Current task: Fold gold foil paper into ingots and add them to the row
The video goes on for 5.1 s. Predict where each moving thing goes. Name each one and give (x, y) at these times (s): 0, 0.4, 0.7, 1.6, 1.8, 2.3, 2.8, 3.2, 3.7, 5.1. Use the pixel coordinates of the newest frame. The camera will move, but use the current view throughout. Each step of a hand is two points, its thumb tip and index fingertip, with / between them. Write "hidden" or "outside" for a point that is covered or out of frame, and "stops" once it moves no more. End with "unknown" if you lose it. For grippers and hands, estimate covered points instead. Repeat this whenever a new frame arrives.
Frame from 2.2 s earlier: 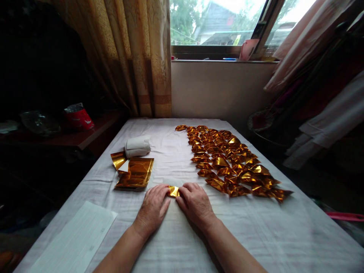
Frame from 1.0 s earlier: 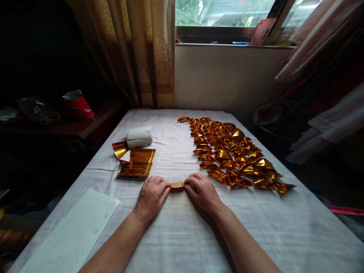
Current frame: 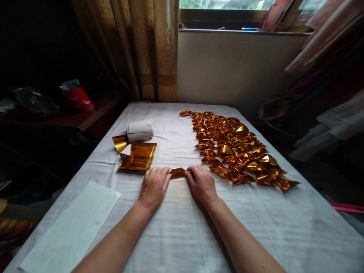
gold foil paper ingot: (177, 173) (178, 173) (178, 173) (177, 174) (177, 174) (181, 173) (178, 173) (180, 177) (183, 181) (177, 176)
left hand: (169, 175)/(170, 170) (168, 175)/(169, 171) (169, 175)/(167, 177) (166, 176)/(167, 178) (168, 178)/(173, 171) (180, 192)/(179, 174) (173, 179)/(172, 175) (180, 178)/(177, 174) (178, 179)/(179, 178) (176, 189)/(174, 189)
right hand: (187, 171)/(187, 174) (187, 171)/(187, 174) (188, 172)/(184, 169) (185, 189)/(185, 171) (183, 189)/(185, 171) (183, 189)/(184, 171) (184, 187)/(184, 171) (188, 186)/(185, 175) (191, 182)/(189, 183) (185, 187)/(180, 185)

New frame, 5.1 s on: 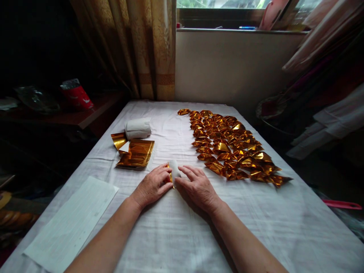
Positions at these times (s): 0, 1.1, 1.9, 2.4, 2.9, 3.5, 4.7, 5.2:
gold foil paper ingot: (173, 172) (172, 179) (172, 180) (173, 178) (171, 180) (173, 171) stops
left hand: (171, 184)/(170, 184) (173, 185)/(170, 184) (173, 186)/(170, 186) (172, 185)/(170, 183) (165, 186)/(173, 178) (163, 176)/(166, 179) (172, 192)/(178, 184) (171, 191)/(176, 187)
right hand: (180, 182)/(176, 181) (178, 178)/(178, 177) (180, 173)/(179, 175) (180, 169)/(177, 160) (175, 165)/(177, 167) (185, 180)/(179, 175) (182, 175)/(185, 171) (183, 173)/(183, 173)

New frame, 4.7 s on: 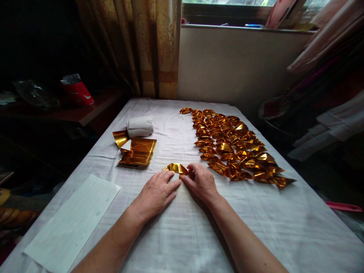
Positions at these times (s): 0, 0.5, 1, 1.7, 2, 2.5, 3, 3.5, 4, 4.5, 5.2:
left hand: (174, 191)/(181, 184) (174, 190)/(179, 186) (163, 179)/(167, 179) (167, 181)/(169, 175) (168, 180)/(169, 175) (168, 173)/(168, 175) (168, 169)/(168, 169) (167, 169)/(169, 169) (166, 168)/(168, 169) (175, 181)/(178, 167) (169, 171)/(170, 174)
right hand: (185, 174)/(188, 171) (186, 172)/(186, 173) (181, 181)/(180, 177) (177, 182)/(177, 174) (178, 178)/(178, 176) (179, 177)/(179, 176) (184, 168)/(182, 170) (184, 168)/(182, 166) (176, 181)/(178, 166) (176, 181)/(179, 166) (177, 177)/(178, 167)

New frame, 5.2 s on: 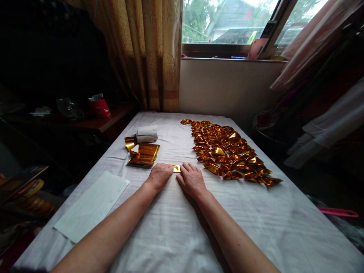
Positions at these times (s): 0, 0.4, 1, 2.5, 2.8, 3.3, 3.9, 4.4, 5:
gold foil paper ingot: (177, 168) (177, 166) (178, 148) (176, 138) stops
left hand: (170, 170)/(171, 173) (170, 168)/(169, 170) (170, 154)/(169, 156) (167, 152)/(168, 156) (168, 151)/(169, 156) (168, 150)/(168, 152) (168, 154)/(169, 157) stops
right hand: (178, 175)/(179, 168) (181, 168)/(180, 170) (180, 152)/(176, 153) (182, 150)/(180, 157) (181, 150)/(179, 156) stops

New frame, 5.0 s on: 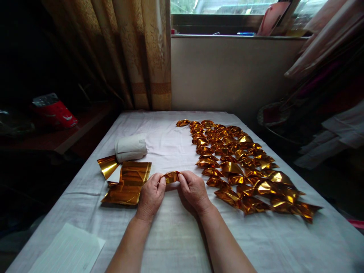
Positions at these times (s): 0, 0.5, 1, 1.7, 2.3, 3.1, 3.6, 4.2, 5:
gold foil paper ingot: (171, 177) (170, 174) (173, 167) (187, 127) (182, 128) stops
gold foil sheet with white back: (129, 184) (129, 184) (129, 184) (129, 184) (129, 184) (129, 184) (129, 189) (137, 187) (173, 206)
left hand: (163, 177)/(165, 181) (160, 176)/(162, 174) (162, 176)/(158, 167) (159, 176)/(161, 172) (159, 176)/(162, 173) (125, 168)/(132, 168) (101, 169)/(109, 168) (107, 165)/(115, 165) (163, 188)/(166, 185)
right hand: (180, 175)/(176, 179) (182, 173)/(180, 168) (186, 166)/(184, 166) (189, 124)/(191, 125) (185, 129)/(184, 131) (145, 192)/(145, 174) (138, 207)/(137, 200) (162, 193)/(155, 192) (184, 182)/(183, 173)

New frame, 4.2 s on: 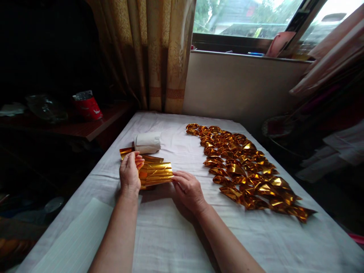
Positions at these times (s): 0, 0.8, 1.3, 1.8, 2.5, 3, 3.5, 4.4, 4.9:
gold foil sheet with white back: (155, 174) (184, 195) (186, 195) (183, 185) (182, 180) (184, 184) (188, 188) stops
left hand: (134, 152)/(138, 154) (177, 176)/(179, 176) (176, 182)/(182, 182) (178, 168)/(178, 175) (177, 182)/(176, 172) (179, 178)/(178, 172) (182, 180)/(180, 184) (181, 181)/(182, 180) (181, 190)/(180, 186)
right hand: (175, 182)/(169, 180) (194, 176)/(192, 169) (203, 201)/(192, 193) (195, 183)/(193, 187) (189, 176)/(191, 173) (187, 177)/(188, 179) (194, 178)/(194, 184) (194, 179)/(196, 183) (191, 183)/(191, 185)

